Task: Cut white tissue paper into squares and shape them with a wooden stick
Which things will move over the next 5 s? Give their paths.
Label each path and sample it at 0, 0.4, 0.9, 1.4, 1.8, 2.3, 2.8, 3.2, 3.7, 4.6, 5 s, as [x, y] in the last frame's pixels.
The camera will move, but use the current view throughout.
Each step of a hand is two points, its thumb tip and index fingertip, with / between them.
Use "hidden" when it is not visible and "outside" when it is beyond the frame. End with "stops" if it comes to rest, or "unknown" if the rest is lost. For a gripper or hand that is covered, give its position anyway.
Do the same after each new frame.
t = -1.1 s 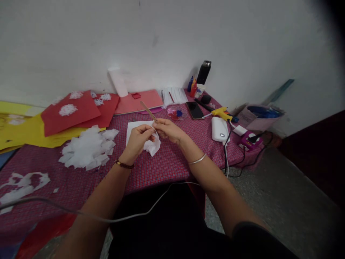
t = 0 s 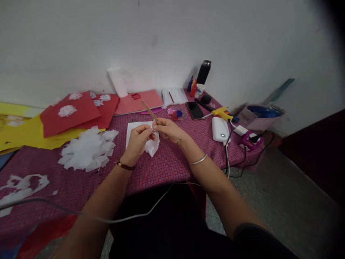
wooden stick: [150, 112] [150, 111] [150, 112] [148, 115] [148, 116] [148, 116] [148, 117] [149, 115] [172, 110] stops
white tissue sheet: [152, 144] [152, 144] [151, 144] [152, 145] [153, 145] [153, 145] [151, 144] [148, 144] stops
left hand: [154, 130]/[153, 132] [154, 130]/[154, 131] [153, 129]/[152, 133] [152, 132]/[151, 134] [154, 130]/[153, 135] [155, 131]/[152, 130] [149, 127]/[150, 118] [153, 132]/[153, 132] stops
right hand: [151, 127]/[155, 128] [152, 126]/[156, 127] [151, 128]/[154, 129] [152, 129]/[154, 131] [153, 129]/[155, 131] [152, 129]/[155, 130] [154, 130]/[155, 130] [153, 129]/[157, 131] [160, 111]/[157, 120] [154, 119]/[153, 125] [157, 118]/[154, 122]

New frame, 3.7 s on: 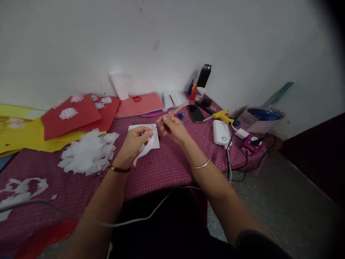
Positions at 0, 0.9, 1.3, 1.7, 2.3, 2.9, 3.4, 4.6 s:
right hand: [162, 115]/[159, 123] [155, 122]/[155, 128] [158, 121]/[155, 125] [158, 121]/[156, 125] [156, 123]/[155, 128] stops

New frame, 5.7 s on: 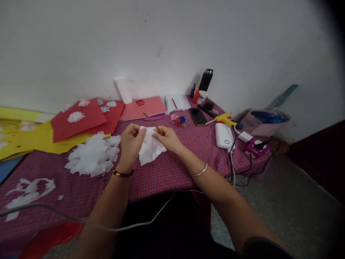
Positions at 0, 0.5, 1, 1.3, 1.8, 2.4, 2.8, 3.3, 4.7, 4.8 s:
wooden stick: [153, 123] [156, 119] [155, 122] [156, 118] [179, 117] [175, 119] [175, 120] stops
white tissue sheet: [150, 145] [156, 146] [156, 147] stops
left hand: [145, 130]/[142, 133] [150, 133]/[149, 133] [150, 135]/[150, 137] [153, 137]/[152, 136] [153, 136]/[153, 134] [154, 136]/[154, 135] stops
right hand: [152, 135]/[153, 136] [155, 135]/[159, 136] [155, 138]/[159, 138] [156, 130]/[159, 133] [162, 123]/[158, 128] [158, 128]/[156, 132] [157, 129]/[155, 132] [157, 130]/[156, 134] [158, 127]/[157, 130] [158, 127]/[157, 129]

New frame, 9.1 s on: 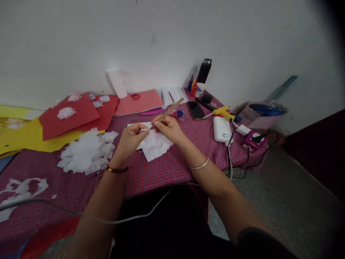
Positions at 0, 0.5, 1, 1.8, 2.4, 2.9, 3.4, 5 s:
white tissue sheet: [155, 143] [155, 143] [155, 143] [154, 141] [155, 145] [154, 146] [155, 145] [157, 134]
left hand: [150, 132]/[148, 132] [150, 132]/[148, 132] [150, 132]/[148, 131] [141, 125]/[141, 127] [152, 130]/[152, 136] [150, 133]/[152, 137] [150, 133]/[151, 138] [150, 129]/[150, 129]
right hand: [152, 122]/[152, 124] [151, 122]/[152, 125] [151, 124]/[151, 126] [155, 118]/[155, 121] [152, 124]/[151, 125] [152, 124]/[150, 125] [155, 121]/[153, 123] [160, 115]/[160, 118]

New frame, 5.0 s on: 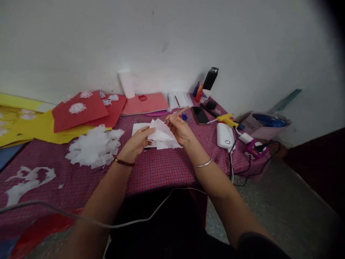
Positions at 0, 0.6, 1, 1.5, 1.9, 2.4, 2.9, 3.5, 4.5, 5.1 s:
wooden stick: [178, 114] [171, 110] [155, 123] [168, 108] [171, 106] [167, 110] [169, 110] [158, 120] [182, 104] [186, 104]
white tissue sheet: [163, 135] [152, 128] [148, 123] [159, 126] [156, 123] [154, 125] [167, 132] [158, 138] [144, 125] [141, 125]
left hand: [157, 130]/[156, 130] [154, 131]/[151, 135] [157, 131]/[156, 135] [153, 128]/[152, 133] [146, 121]/[143, 128] [144, 123]/[142, 123] [163, 139]/[159, 139] [155, 128]/[154, 130] [133, 118]/[132, 123] [126, 118]/[124, 125]
right hand: [168, 116]/[167, 120] [163, 119]/[164, 120] [155, 133]/[156, 131] [165, 121]/[168, 123] [168, 120]/[171, 122] [166, 122]/[168, 122] [168, 119]/[171, 123] [160, 127]/[163, 130] [178, 114]/[181, 118] [180, 113]/[181, 116]

